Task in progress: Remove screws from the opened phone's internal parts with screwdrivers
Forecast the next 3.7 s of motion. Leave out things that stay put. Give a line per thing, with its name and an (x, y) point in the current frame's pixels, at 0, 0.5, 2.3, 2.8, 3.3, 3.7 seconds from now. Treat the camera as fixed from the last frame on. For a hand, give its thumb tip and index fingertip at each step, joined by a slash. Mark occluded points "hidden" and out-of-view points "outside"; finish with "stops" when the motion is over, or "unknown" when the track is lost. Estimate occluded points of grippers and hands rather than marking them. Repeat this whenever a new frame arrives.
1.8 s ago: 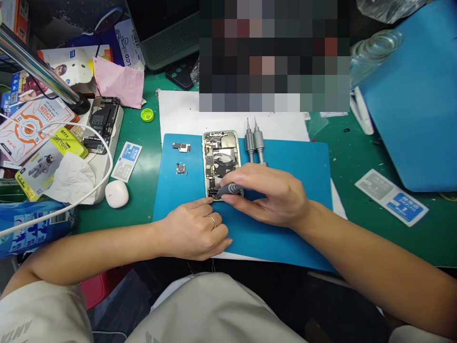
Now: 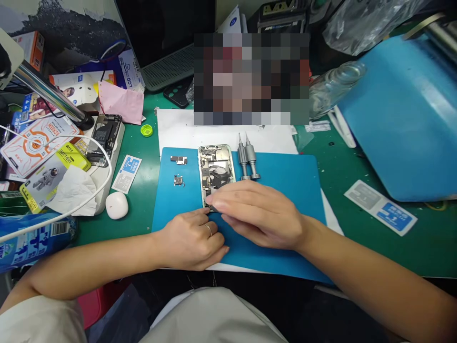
gray precision screwdriver: (215, 207) (215, 207) (279, 156) (262, 163) (247, 167) (243, 156)
right hand: (225, 216)/(207, 206) (225, 212)/(209, 204) (259, 155)/(254, 147) (253, 164)/(244, 153) (245, 164)/(229, 162) (243, 163)/(229, 163)

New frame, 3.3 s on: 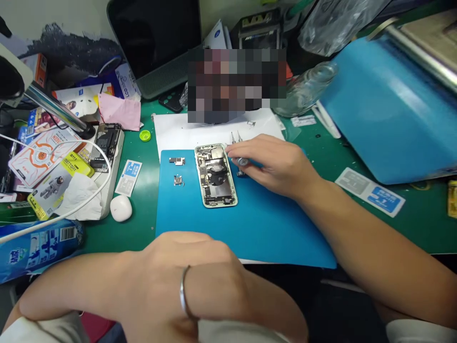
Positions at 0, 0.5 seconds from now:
gray precision screwdriver: (241, 163) (237, 153)
left hand: (292, 342)/(293, 305) (233, 254)/(242, 213)

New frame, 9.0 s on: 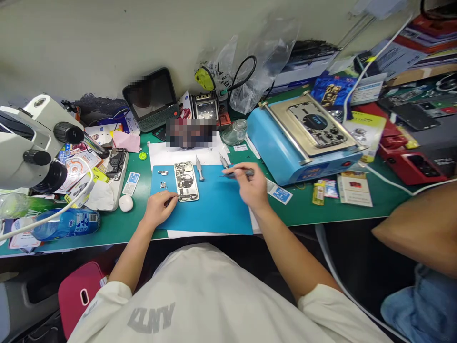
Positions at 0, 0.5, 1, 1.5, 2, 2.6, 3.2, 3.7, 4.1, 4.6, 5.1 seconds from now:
gray precision screwdriver: (224, 162) (224, 162) hidden hidden hidden (213, 146) (215, 174) (201, 171) (199, 167) stops
gray precision screwdriver: (243, 172) (244, 163) (231, 167) (229, 175) (224, 174) (217, 147) (219, 170) (207, 171) (211, 172) (231, 171) (233, 163)
right hand: (236, 168)/(235, 165) (238, 160)/(235, 159) (221, 164)/(218, 168) (219, 173)/(218, 177) (220, 172)/(217, 179) (214, 150)/(214, 144) (221, 172)/(213, 170) (210, 172)/(200, 167) (210, 171)/(202, 170) (220, 165)/(211, 165) (221, 163)/(217, 153)

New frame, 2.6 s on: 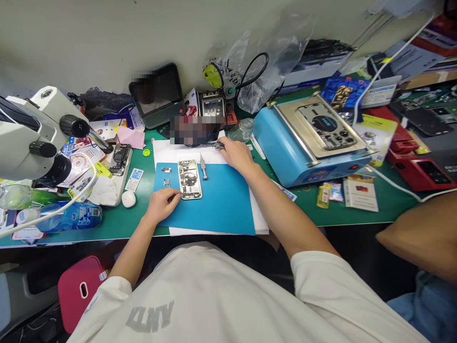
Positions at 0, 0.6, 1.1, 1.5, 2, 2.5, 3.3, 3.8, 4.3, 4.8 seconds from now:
gray precision screwdriver: (218, 145) (219, 173) (205, 170) (204, 165) stops
gray precision screwdriver: (222, 146) (223, 169) (211, 170) (215, 171) (236, 170) (238, 162) (233, 174) (196, 175) stops
left hand: (179, 194)/(182, 195) (180, 194)/(182, 196) (179, 195)/(182, 197) (180, 194)/(182, 197) (180, 194)/(182, 197) (180, 194)/(182, 196) (196, 229)/(196, 204) (192, 233)/(197, 205) (189, 227)/(198, 203) (193, 236)/(196, 206)
right hand: (219, 149)/(218, 142) (224, 171)/(216, 169) (214, 171)/(204, 166) (214, 170)/(206, 168) (225, 164)/(216, 163) (226, 162)/(222, 151) (227, 179)/(230, 162) (194, 181)/(191, 171) (195, 178)/(199, 165) (196, 180)/(203, 167)

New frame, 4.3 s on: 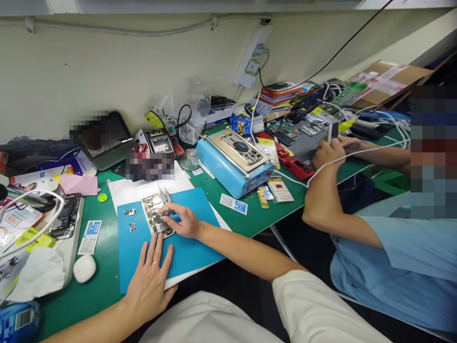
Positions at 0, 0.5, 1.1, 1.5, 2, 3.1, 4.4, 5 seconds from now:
gray precision screwdriver: (167, 212) (167, 215) (169, 217) (171, 216) (169, 220) (168, 221) (164, 230) (163, 232)
left hand: (172, 281)/(174, 246) (179, 292)/(173, 250) stops
right hand: (164, 219)/(165, 207) (166, 221)/(169, 208) (166, 224)/(168, 210) (167, 223)/(171, 209) (165, 226)/(168, 213) (166, 228)/(167, 215) (162, 238)/(162, 229) (162, 237)/(161, 230)

